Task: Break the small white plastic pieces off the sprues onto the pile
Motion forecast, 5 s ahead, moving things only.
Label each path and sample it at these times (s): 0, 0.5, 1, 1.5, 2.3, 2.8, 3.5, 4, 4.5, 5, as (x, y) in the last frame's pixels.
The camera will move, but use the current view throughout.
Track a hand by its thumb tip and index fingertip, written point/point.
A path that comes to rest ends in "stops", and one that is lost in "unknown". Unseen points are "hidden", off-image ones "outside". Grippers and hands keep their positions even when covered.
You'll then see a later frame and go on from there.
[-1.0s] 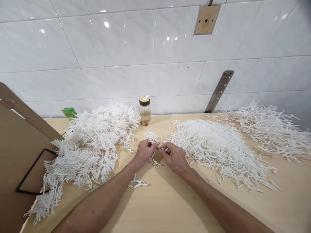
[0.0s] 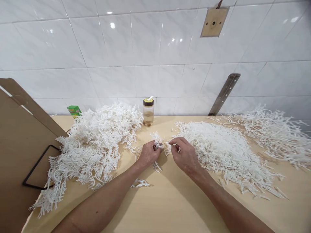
left hand: (162, 149)/(159, 150) (165, 156)/(166, 154) (165, 145)/(160, 149) (169, 147)/(162, 150) (166, 145)/(159, 147) (164, 144)/(160, 150) (161, 143)/(159, 151) (162, 144)/(161, 148) (160, 143)/(159, 151) (164, 145)/(162, 149)
right hand: (175, 147)/(170, 145) (169, 149)/(166, 147) (169, 147)/(168, 146) (167, 146)/(168, 146) (166, 150)/(166, 151) (167, 147)/(169, 150) (165, 148)/(166, 151) (168, 145)/(168, 149) (164, 148)/(165, 148) (168, 144)/(169, 147)

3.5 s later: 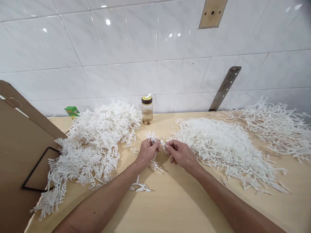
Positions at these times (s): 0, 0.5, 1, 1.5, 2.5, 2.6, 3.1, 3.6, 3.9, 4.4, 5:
left hand: (160, 141)/(159, 149) (162, 142)/(161, 147) (160, 142)/(159, 149) (164, 143)/(162, 147) (162, 141)/(157, 145) (162, 141)/(157, 145) (164, 141)/(160, 147) (163, 140)/(159, 149) (167, 142)/(160, 150) (165, 145)/(160, 151) (165, 142)/(158, 148)

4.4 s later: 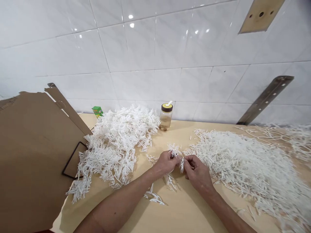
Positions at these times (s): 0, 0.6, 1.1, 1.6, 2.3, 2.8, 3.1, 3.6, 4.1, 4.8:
left hand: (184, 157)/(177, 162) (185, 154)/(176, 159) (186, 155)/(178, 161) (185, 154)/(178, 163) (183, 154)/(177, 164) (186, 157)/(177, 165) (184, 153)/(177, 163) (184, 153)/(175, 164) (191, 160)/(180, 168) (182, 153)/(177, 162)
right hand: (183, 159)/(184, 162) (184, 157)/(184, 160) (185, 158)/(185, 160) (184, 158)/(183, 159) (183, 156)/(181, 159) (184, 158)/(183, 160) (187, 158)/(185, 158) (187, 159)/(184, 159) (195, 153)/(195, 156) (185, 157)/(182, 159)

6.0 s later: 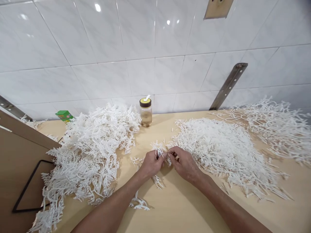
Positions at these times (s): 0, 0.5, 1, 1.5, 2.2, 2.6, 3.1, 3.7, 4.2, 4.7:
white branched plastic sprue: (159, 151) (159, 151) (161, 152) (159, 151) (156, 150) (157, 150) (156, 150) (155, 150) (155, 150) (150, 146)
left hand: (167, 152)/(163, 164) (170, 155)/(162, 165) (169, 157)/(163, 164) (168, 153)/(160, 163) (165, 150)/(159, 161) (166, 151)/(159, 161) (165, 149)/(159, 159) (164, 150)/(158, 160) (164, 151)/(160, 158) (159, 146)/(155, 154)
right hand: (170, 154)/(168, 155) (170, 154)/(168, 156) (171, 156)/(168, 159) (177, 148)/(174, 149) (168, 153)/(165, 155) (169, 153)/(167, 156) (173, 149)/(171, 150) (167, 156)/(166, 158) (167, 159)/(168, 162) (168, 162)/(169, 164)

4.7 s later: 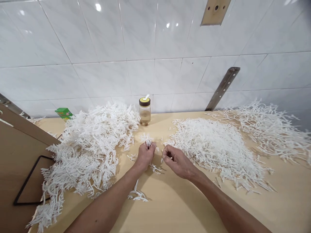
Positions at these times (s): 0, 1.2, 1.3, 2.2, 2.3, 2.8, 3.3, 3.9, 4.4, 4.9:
left hand: (157, 143)/(154, 151) (161, 147)/(160, 151) (162, 147)/(160, 151) (160, 147)/(158, 154) (160, 146)/(158, 155) (161, 146)/(159, 153) (161, 146)/(158, 153) (161, 146)/(158, 156) (161, 148)/(158, 157) (159, 144)/(156, 154)
right hand: (165, 158)/(167, 159) (163, 152)/(164, 155) (163, 152)/(164, 155) (162, 153)/(162, 155) (163, 153)/(162, 155) (162, 152)/(162, 157) (162, 153)/(161, 156) (163, 152)/(162, 155) (165, 151)/(165, 155) (171, 145)/(170, 146)

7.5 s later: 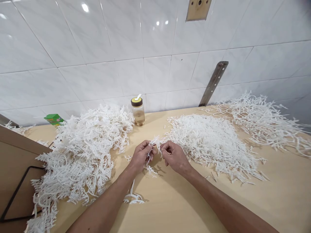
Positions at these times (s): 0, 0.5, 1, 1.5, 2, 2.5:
left hand: (155, 145)/(154, 148) (157, 146)/(154, 153) (160, 149)/(157, 153) (158, 146)/(155, 151) (155, 144)/(152, 153) (158, 148)/(155, 155)
right hand: (162, 152)/(164, 153) (159, 149)/(160, 151) (161, 144)/(165, 152) (161, 147)/(161, 150) (160, 150)/(158, 151) (161, 145)/(162, 151)

